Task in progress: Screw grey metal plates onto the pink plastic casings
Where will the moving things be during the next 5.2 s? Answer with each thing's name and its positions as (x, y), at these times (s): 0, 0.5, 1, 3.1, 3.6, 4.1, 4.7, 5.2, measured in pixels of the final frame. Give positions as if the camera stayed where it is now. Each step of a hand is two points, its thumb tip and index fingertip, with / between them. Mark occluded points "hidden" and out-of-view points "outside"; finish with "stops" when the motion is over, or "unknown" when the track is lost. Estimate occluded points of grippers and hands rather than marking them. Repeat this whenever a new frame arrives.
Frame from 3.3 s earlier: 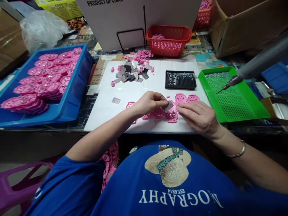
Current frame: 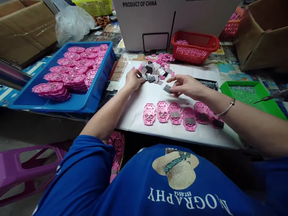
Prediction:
grey electric screwdriver: (280, 95) (280, 95) (280, 95) outside outside outside outside outside
pink plastic casing: (217, 119) (217, 119) (217, 119) (235, 114) (245, 120) (246, 119) (250, 117) (253, 118)
dark grey metal plate: (218, 124) hidden hidden (229, 124) (235, 128) (236, 126) (239, 125) (238, 124)
dark grey metal plate: (168, 89) (167, 110) (164, 114) stops
grey metal plate: (141, 77) (138, 82) (139, 100) (151, 118) stops
left hand: (144, 80)/(141, 76) (140, 81)/(136, 80) (140, 99)/(139, 95) (219, 126)/(220, 124) (225, 134)/(225, 131) (224, 133)/(226, 131) (226, 131)/(231, 129) (224, 125)/(230, 122)
right hand: (166, 90)/(167, 86) (170, 111)/(164, 108) (167, 112)/(169, 115) outside unknown

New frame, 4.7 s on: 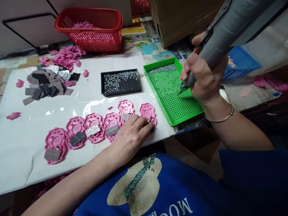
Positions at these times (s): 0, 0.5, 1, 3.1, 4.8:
grey electric screwdriver: (220, 41) (225, 39) (227, 37) (193, 84) (181, 89)
left hand: (148, 130)/(154, 125) (146, 123)/(150, 118) (143, 121)/(149, 116) (149, 125)/(152, 120) (150, 126)/(153, 122)
right hand: (187, 60)/(193, 44) (195, 56)/(198, 42) (197, 49)/(203, 41) unknown

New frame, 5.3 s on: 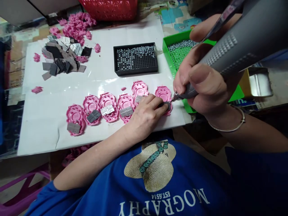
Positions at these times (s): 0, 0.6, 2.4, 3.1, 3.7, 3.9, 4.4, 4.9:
pink plastic casing: (164, 99) (164, 99) (172, 104) (172, 104) (173, 104) (172, 104) (173, 101) (172, 101)
dark grey metal plate: (166, 106) (168, 106) (174, 109) (173, 109) (174, 109) (173, 109) (175, 107) (175, 107)
left hand: (167, 110)/(168, 106) (167, 111)/(168, 108) (166, 112)/(175, 102) (167, 112)/(173, 96) (168, 113)/(173, 95) (172, 116)/(177, 100) (176, 118)/(176, 105) (174, 117)/(176, 104)

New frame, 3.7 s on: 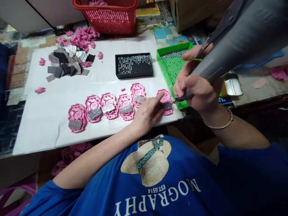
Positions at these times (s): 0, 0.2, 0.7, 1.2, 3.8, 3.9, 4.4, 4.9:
grey electric screwdriver: (216, 61) (282, 13) (266, 10) (256, 15) hidden (215, 53) (271, 1) (260, 10)
left hand: (162, 110)/(165, 94) (165, 112)/(168, 98) (168, 113)/(168, 103) (167, 113)/(168, 102) (167, 112)/(164, 107) (167, 113)/(165, 105) (165, 112)/(167, 107) (165, 111)/(167, 107)
right hand: (186, 80)/(190, 56) (239, 17)/outside (227, 25)/(242, 15) (218, 34)/(229, 24) unknown

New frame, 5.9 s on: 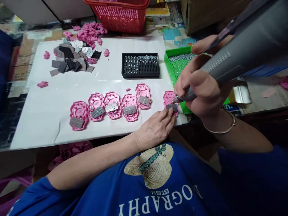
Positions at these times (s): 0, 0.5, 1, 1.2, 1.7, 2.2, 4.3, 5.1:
grey electric screwdriver: (223, 62) (201, 69) (233, 51) (256, 38) outside (281, 18) (222, 61) (174, 57)
pink plastic casing: (144, 96) (144, 96) (144, 96) (143, 94) (143, 94) (143, 95) (149, 100) (149, 100)
grey metal plate: (144, 101) (144, 101) (144, 101) (145, 100) (146, 100) (146, 100) (151, 106) (151, 106)
left hand: (170, 126)/(175, 116) (170, 125)/(176, 115) (167, 124)/(173, 115) (144, 106)/(149, 101) (145, 103)/(147, 101) (144, 103)/(147, 101) (144, 108)/(149, 106) (146, 109)/(148, 106)
right hand: (187, 78)/(198, 52) (171, 87)/(177, 66) (195, 65)/(202, 35) (231, 37)/(246, 6) (253, 24)/(261, 12) (245, 30)/(250, 24) unknown

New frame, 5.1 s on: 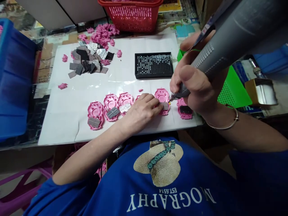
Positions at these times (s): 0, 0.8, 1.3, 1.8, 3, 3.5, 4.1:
grey electric screwdriver: (212, 59) (206, 61) (206, 63) (204, 61) outside outside outside
pink plastic casing: (162, 101) (163, 101) (162, 101) (163, 101) (170, 100) stops
grey metal plate: (165, 106) (165, 106) (164, 106) (165, 106) (172, 106) stops
left hand: (160, 110)/(161, 107) (161, 110)/(162, 106) (160, 110)/(161, 106) (161, 111)/(161, 108) (164, 111)/(171, 108) (165, 111)/(171, 108) (168, 111)/(169, 108)
right hand: (175, 72)/(185, 49) (173, 75)/(181, 54) (173, 75)/(179, 56) (166, 84)/(171, 70) (259, 32)/(270, 18) (244, 25)/(253, 15) (247, 25)/(256, 18)

